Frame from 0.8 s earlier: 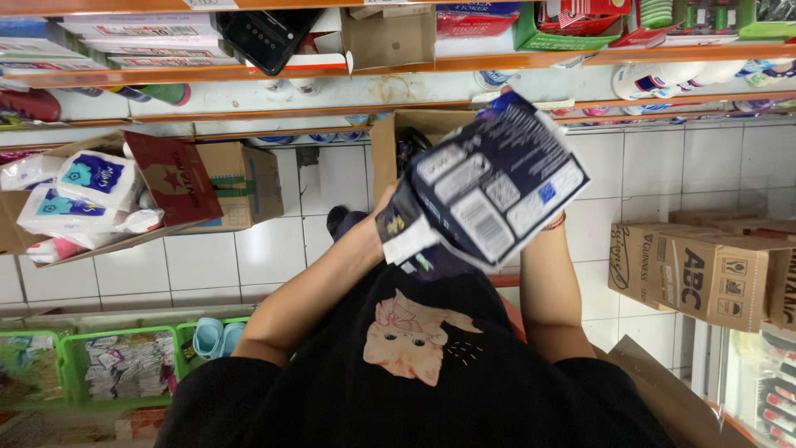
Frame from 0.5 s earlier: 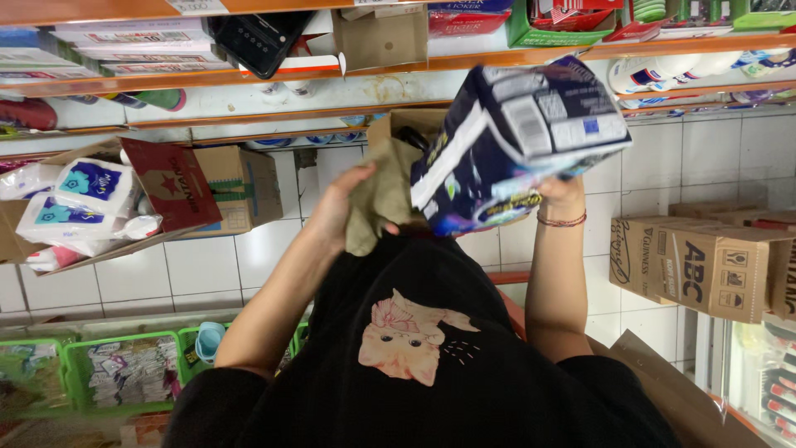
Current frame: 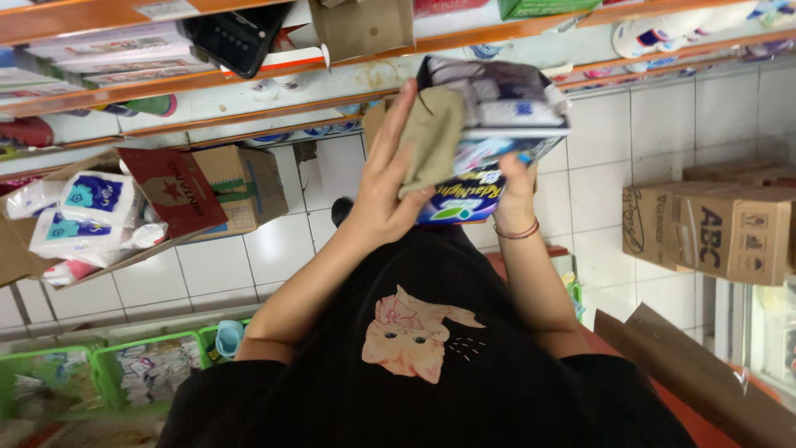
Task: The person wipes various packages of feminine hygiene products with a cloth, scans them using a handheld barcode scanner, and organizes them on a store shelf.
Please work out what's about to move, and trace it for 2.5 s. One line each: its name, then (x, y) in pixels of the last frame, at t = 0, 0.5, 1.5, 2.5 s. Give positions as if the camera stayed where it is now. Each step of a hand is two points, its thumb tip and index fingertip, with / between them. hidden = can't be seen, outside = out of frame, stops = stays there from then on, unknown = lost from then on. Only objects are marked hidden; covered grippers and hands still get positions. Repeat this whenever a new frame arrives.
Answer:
dark blue sanitary pad package: (488, 139) (606, 153) (571, 220) (602, 205)
olive green cloth: (432, 137) (463, 150) hidden hidden
checkered cloth: hidden (492, 119) (488, 157) (584, 177)
left hand: (438, 181)/(434, 126) (455, 172)/(461, 146) (485, 178)/(477, 142) (561, 221)/(598, 173)
right hand: (505, 157)/(496, 124) (659, 172)/(648, 145) (599, 237)/(582, 224) (602, 227)/(580, 201)

